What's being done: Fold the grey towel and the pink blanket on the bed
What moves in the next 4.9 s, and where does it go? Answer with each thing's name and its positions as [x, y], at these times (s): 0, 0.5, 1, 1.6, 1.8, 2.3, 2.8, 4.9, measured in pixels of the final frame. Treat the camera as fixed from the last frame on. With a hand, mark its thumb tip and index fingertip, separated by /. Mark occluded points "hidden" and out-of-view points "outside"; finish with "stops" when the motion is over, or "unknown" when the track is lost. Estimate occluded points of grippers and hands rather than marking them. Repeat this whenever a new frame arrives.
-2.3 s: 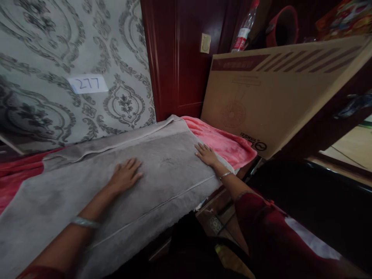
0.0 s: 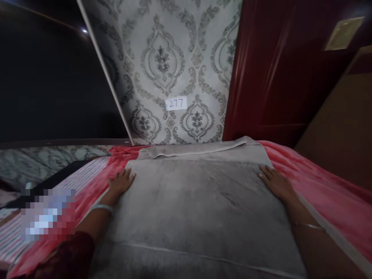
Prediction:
grey towel with a woven band: [195, 198] [195, 198] [195, 198] [195, 198] [195, 198] [195, 198] [187, 203] [191, 204]
left hand: [134, 175]/[129, 170] [154, 169]/[152, 163] [132, 179]/[131, 173] [125, 229]/[133, 208] [120, 232]/[129, 212] [147, 247]/[155, 222] [101, 225]/[101, 212] [89, 202]/[103, 203]
right hand: [259, 174]/[258, 167] [250, 181]/[251, 172] [250, 182]/[252, 174] [270, 250]/[261, 224] [275, 257]/[265, 232] [210, 235]/[206, 214] [213, 241]/[207, 219] [210, 241]/[206, 220]

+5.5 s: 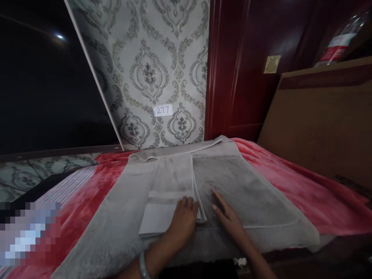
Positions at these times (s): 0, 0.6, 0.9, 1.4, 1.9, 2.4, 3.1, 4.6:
grey towel with a woven band: [195, 191] [191, 191] [190, 192] [194, 191] [187, 191] [182, 191] [151, 188] [155, 194]
left hand: [190, 215]/[198, 203] [183, 223]/[193, 207] [183, 216]/[196, 204] [201, 225]/[208, 213] [151, 208]/[148, 199] [159, 208]/[155, 194] [112, 205]/[117, 195] [158, 197]/[157, 184]
right hand: [213, 205]/[210, 190] [193, 170]/[194, 165] [191, 168]/[188, 159] [201, 172]/[197, 164] [194, 166]/[192, 158] [190, 168]/[186, 160] [167, 149]/[166, 143] [215, 196]/[214, 181]

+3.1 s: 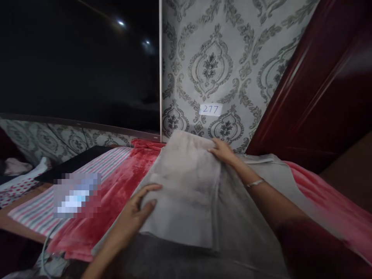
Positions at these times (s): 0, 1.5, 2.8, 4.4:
grey towel with a woven band: [189, 190] [188, 196] [191, 198] [172, 204]
left hand: [156, 200]/[159, 189] [191, 200]/[190, 186] [191, 206]/[196, 193] [150, 211]/[152, 191]
right hand: [208, 151]/[206, 144] [260, 226]/[260, 206] [267, 225]/[259, 219] unknown

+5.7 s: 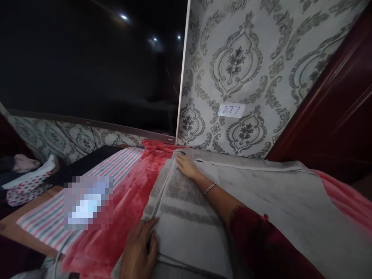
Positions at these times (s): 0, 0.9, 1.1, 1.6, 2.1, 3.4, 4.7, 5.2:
grey towel with a woven band: [186, 209] [192, 205] [192, 207] [193, 203] [193, 204] [189, 212] [192, 206] [188, 202]
left hand: [153, 232]/[158, 219] [155, 232]/[158, 221] [152, 236]/[157, 226] [150, 233]/[155, 223] [153, 241]/[156, 219] [147, 240]/[155, 221] [157, 235]/[154, 220] [152, 229]/[147, 212]
right hand: [177, 164]/[174, 158] [193, 218]/[187, 199] [194, 220]/[187, 202] [191, 236]/[183, 215] [185, 269]/[177, 236] [188, 169]/[186, 164] [167, 218]/[166, 196] [222, 226]/[220, 202]

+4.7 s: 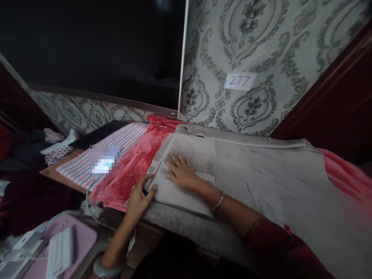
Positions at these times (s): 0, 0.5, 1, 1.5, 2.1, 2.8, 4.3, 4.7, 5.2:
grey towel with a woven band: [187, 172] [186, 170] [185, 171] [184, 169] [212, 172] [224, 185] stops
left hand: [155, 186]/[154, 177] [152, 182]/[148, 172] [160, 170]/[152, 157] [161, 157]/[158, 146] [191, 153]/[185, 133] [212, 166]/[213, 157] [220, 152]/[216, 142] [213, 146]/[208, 138] [219, 180]/[218, 164]
right hand: [165, 177]/[164, 162] [210, 186]/[212, 168] [208, 182]/[215, 166] [203, 171]/[213, 156] [256, 161]/[252, 139] [233, 197]/[229, 177] [226, 157]/[226, 148] stops

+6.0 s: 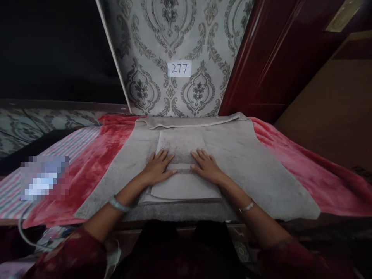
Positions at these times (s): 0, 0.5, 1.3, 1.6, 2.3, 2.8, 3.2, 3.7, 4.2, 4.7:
left hand: [175, 173]/[175, 156] [169, 187]/[172, 168] [175, 196]/[175, 176] [175, 195]/[174, 176] [166, 197]/[168, 185] [172, 189]/[176, 175] [171, 191]/[175, 176] [170, 191]/[174, 177] [170, 191]/[174, 177] [167, 191]/[170, 180]
right hand: [189, 168]/[189, 154] [199, 185]/[195, 168] [188, 190]/[185, 174] [204, 191]/[201, 175] [181, 201]/[173, 180] [196, 192]/[191, 173] [183, 174]/[172, 166] [177, 166]/[170, 159] [175, 173]/[168, 160] [163, 159]/[160, 149]

